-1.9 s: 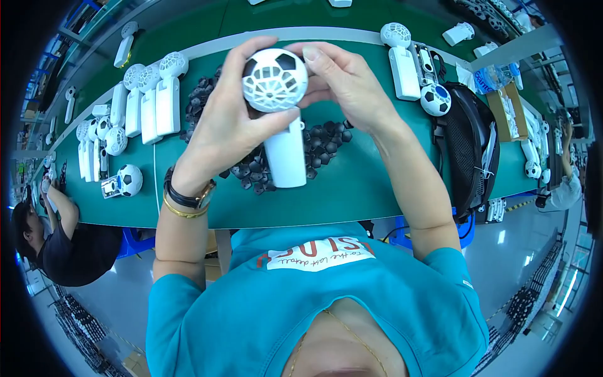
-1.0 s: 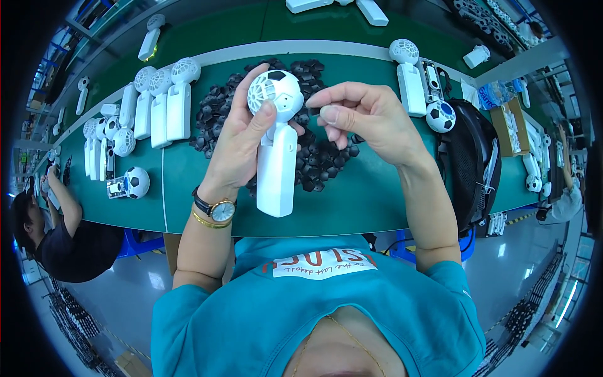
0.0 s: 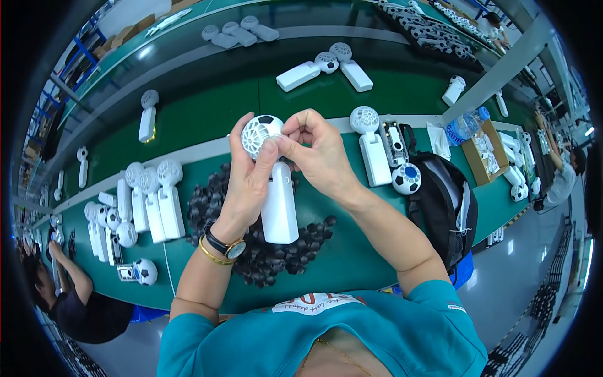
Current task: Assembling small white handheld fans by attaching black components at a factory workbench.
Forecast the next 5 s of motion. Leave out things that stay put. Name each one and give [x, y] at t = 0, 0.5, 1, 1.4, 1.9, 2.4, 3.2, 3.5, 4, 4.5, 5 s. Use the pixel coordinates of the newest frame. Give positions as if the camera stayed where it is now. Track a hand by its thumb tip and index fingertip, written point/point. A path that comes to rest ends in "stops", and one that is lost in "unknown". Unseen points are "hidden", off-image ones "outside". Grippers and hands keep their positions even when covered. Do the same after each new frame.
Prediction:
white handheld fan with soccer-ball head: [274, 177] [283, 132] [271, 98] [259, 85] hidden hidden hidden hidden hidden hidden hidden
white handheld fan with soccer-ball head: [352, 70] [352, 70] [352, 70] [384, 68] [353, 115] [279, 250] [239, 224] [240, 221] stops
small black pentagon piece: [280, 147] [287, 101] hidden hidden hidden hidden hidden hidden hidden hidden hidden
small black pentagon piece: hidden hidden hidden hidden hidden hidden [334, 206] [332, 206] [328, 198] [328, 199] [307, 217]
left hand: [267, 136]/[255, 115] [262, 89]/[269, 78] [300, 76]/[280, 49] [270, 91]/[271, 67] [318, 73]/[311, 84] [275, 274]/[285, 239] [244, 237]/[257, 214] [243, 226]/[260, 209] [248, 225]/[265, 208] [244, 222]/[265, 208] [240, 218]/[262, 206]
right hand: [276, 136]/[283, 130] [287, 96]/[295, 99] [339, 63]/[348, 58] [385, 86]/[399, 75] [406, 134]/[398, 88] [328, 186]/[316, 155] [344, 204]/[342, 196] [337, 208]/[334, 202] [332, 199]/[329, 188] [335, 202]/[329, 191] [323, 195]/[324, 189]

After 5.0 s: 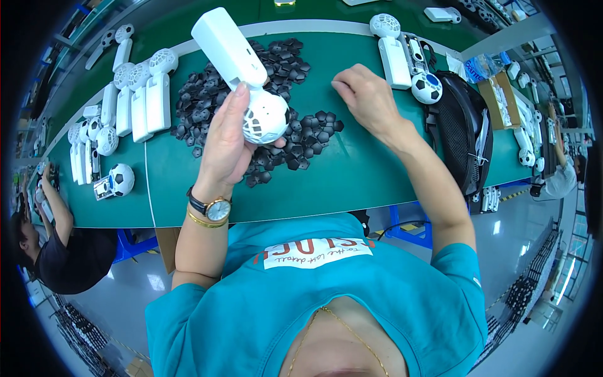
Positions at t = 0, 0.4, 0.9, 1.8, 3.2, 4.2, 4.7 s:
white handheld fan with soccer-ball head: [244, 75] [244, 71] [242, 71] [247, 65] [221, 64] [246, 70] [271, 70]
small black pentagon piece: [318, 99] [289, 107] hidden hidden hidden hidden hidden
small black pentagon piece: hidden [364, 89] [364, 89] [340, 94] hidden hidden hidden
small black pentagon piece: hidden hidden hidden hidden [339, 110] [344, 143] [301, 97]
left hand: [239, 85]/[267, 81] [252, 88]/[268, 73] [275, 101]/[267, 80] [261, 72]/[267, 62] [247, 74]/[239, 47] [253, 76]/[262, 47] [257, 57]/[282, 40]
right hand: [335, 87]/[337, 81] [295, 105]/[293, 98] [284, 102]/[291, 98] [334, 97]/[340, 90] [334, 111]/[336, 106] [345, 144]/[356, 145] [298, 104]/[311, 99]

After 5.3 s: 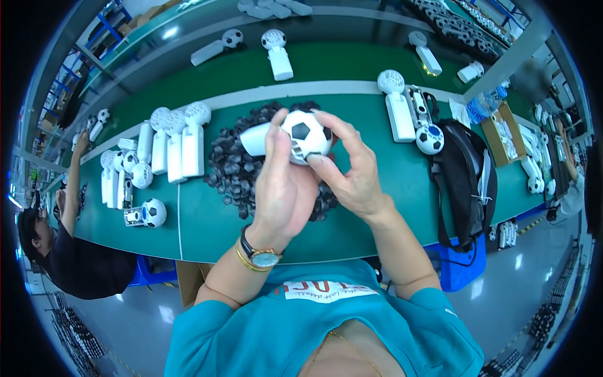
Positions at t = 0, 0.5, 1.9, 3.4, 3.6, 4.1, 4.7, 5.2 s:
white handheld fan with soccer-ball head: [286, 138] [316, 144] [313, 179] [252, 58] [259, 69] stops
white handheld fan with soccer-ball head: [398, 107] [398, 107] [398, 107] [390, 100] [364, 109] [285, 135] [250, 150] [255, 151]
small black pentagon piece: [314, 156] [331, 157] hidden hidden hidden hidden hidden hidden
left hand: [273, 128]/[289, 106] [322, 180]/[304, 117] [287, 141]/[293, 124] [277, 64]/[276, 38] [330, 84]/[328, 51] [283, 156]/[290, 157] [237, 164]/[263, 157] [240, 165]/[269, 156]
right hand: [317, 149]/[334, 115] [330, 163]/[320, 109] [315, 152]/[322, 151] [385, 129]/[394, 101] [376, 139]/[376, 106] [361, 157]/[364, 140] [363, 152]/[360, 144] [338, 163]/[337, 155]

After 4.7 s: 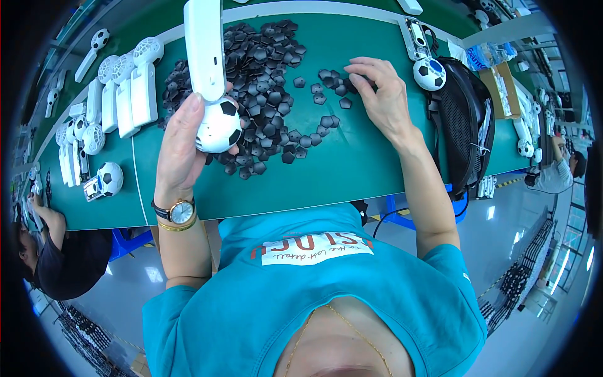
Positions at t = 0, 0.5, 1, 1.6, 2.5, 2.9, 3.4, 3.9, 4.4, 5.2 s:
white handheld fan with soccer-ball head: [210, 75] [217, 75] [231, 68] [234, 69] [202, 78] [200, 72] [214, 72] [212, 75] [201, 79] [220, 68]
small black pentagon piece: hidden [319, 87] [304, 95] [278, 109] hidden hidden hidden hidden hidden hidden
small black pentagon piece: hidden hidden hidden hidden hidden hidden hidden hidden [335, 79] [309, 80]
left hand: [193, 94]/[228, 84] [197, 95]/[236, 81] [218, 85]/[251, 75] [239, 88]/[256, 72] [238, 116]/[227, 82] [221, 91]/[222, 70] [225, 72]/[196, 52] [231, 81]/[218, 48] [223, 97]/[209, 62] [215, 61]/[232, 35]
right hand: [352, 78]/[349, 68] [322, 89]/[321, 80] [307, 94]/[306, 87] [279, 110]/[280, 100] [309, 84]/[310, 78] [301, 82]/[299, 73] [271, 118]/[265, 96] [261, 110]/[273, 105] [337, 82]/[335, 73] [311, 86]/[310, 81]

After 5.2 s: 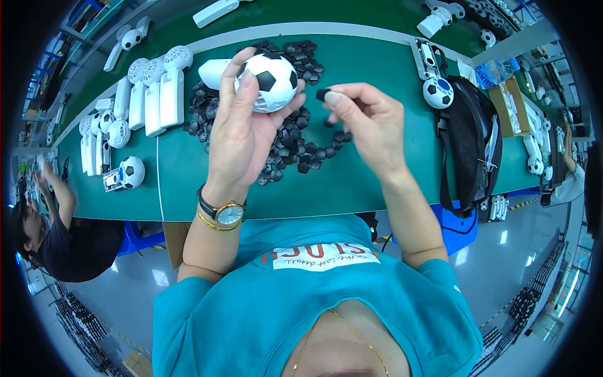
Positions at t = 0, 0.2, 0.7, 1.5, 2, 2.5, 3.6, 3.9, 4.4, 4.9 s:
white handheld fan with soccer-ball head: [247, 78] [258, 77] [259, 78] [250, 86] [268, 91] [265, 111] [290, 134] [287, 129] outside [292, 2]
white handheld fan with soccer-ball head: [136, 35] [136, 35] [136, 35] [136, 35] [136, 35] [136, 35] [136, 35] [136, 35] [136, 35] outside
small black pentagon piece: [323, 95] [290, 102] [287, 101] [291, 99] [295, 97] hidden hidden hidden hidden hidden
small black pentagon piece: hidden hidden hidden hidden hidden [365, 104] [295, 105] hidden hidden hidden
left hand: [242, 72]/[256, 52] [249, 70]/[265, 47] [246, 68]/[261, 44] [258, 103]/[261, 64] [292, 121]/[270, 49] [281, 86]/[276, 64] [269, 99]/[272, 74] [287, 93]/[268, 65] outside outside
right hand: [325, 101]/[325, 96] [295, 111]/[299, 103] [293, 102]/[301, 100] [271, 113]/[270, 42] [304, 108]/[296, 41] [374, 106]/[376, 96] [296, 109]/[308, 102] [300, 101]/[308, 91] [361, 89]/[361, 87] [356, 90]/[356, 86]

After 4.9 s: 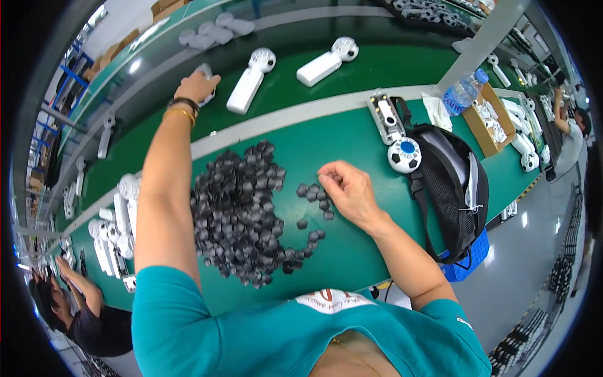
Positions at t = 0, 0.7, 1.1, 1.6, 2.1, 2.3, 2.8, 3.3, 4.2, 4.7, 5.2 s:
white handheld fan with soccer-ball head: [204, 83] [274, 215] [266, 231] [232, 216] [230, 215] [230, 215] [232, 215] [222, 210] [223, 224] [218, 218] [220, 212]
small black pentagon piece: hidden hidden hidden hidden hidden hidden hidden [337, 194] [262, 247] [261, 247] hidden
left hand: [220, 75]/[206, 66] [279, 216]/[260, 175] [277, 241]/[268, 206] [228, 222]/[245, 202] [232, 226]/[239, 202] [236, 232]/[238, 204] [258, 251]/[239, 216] [227, 229]/[231, 203] [221, 222]/[240, 207] [220, 231]/[232, 208] [208, 223]/[228, 199]
right hand: [325, 178]/[324, 172] [297, 143]/[289, 129] [269, 187]/[263, 169] [305, 214]/[305, 206] [264, 234]/[268, 228] [264, 237]/[270, 230] [258, 250]/[264, 236] [340, 194]/[342, 185] [265, 248]/[267, 239] [261, 246]/[272, 236] [332, 191]/[329, 180]

